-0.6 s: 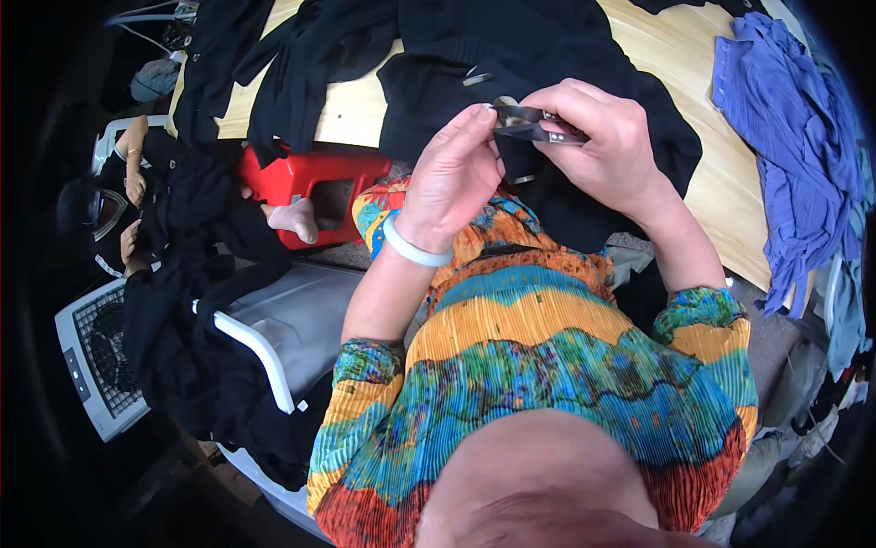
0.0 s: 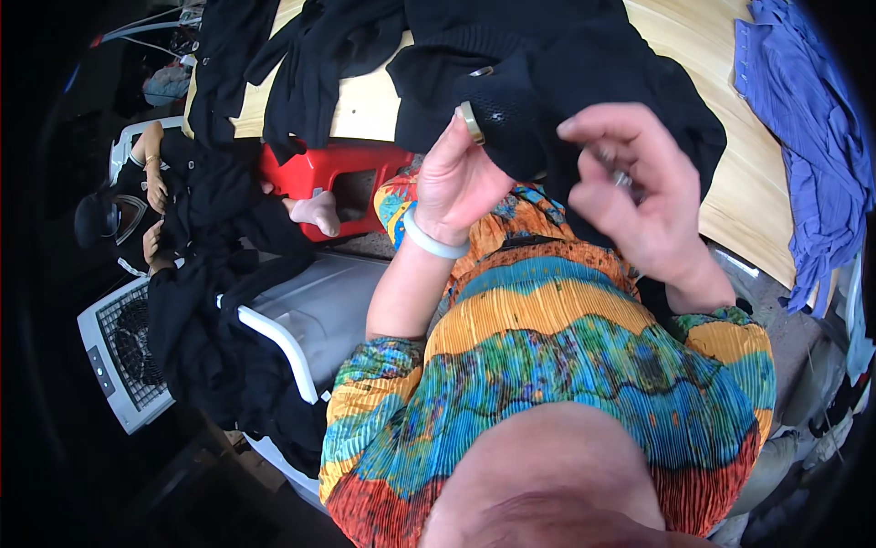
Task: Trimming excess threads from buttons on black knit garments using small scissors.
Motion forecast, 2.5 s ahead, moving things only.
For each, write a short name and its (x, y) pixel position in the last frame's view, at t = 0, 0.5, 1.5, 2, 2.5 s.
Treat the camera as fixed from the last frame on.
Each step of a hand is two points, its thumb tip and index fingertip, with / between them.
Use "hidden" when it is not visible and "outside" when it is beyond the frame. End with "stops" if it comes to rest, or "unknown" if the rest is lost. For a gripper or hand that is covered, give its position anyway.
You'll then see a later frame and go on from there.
small thread snips: (616, 174) (587, 161) hidden (656, 109) (587, 113)
black knit garment with buttons: (561, 89) (554, 89) (617, 80) (544, 66) (538, 63)
left hand: (456, 110)/(496, 85) (414, 86)/(449, 52) (573, 111)/(590, 93) (508, 93)/(527, 105) (503, 103)/(514, 121)
right hand: (559, 200)/(571, 135) (562, 169)/(588, 131) (761, 25)/outside (602, 112)/(608, 66) (582, 107)/(583, 88)

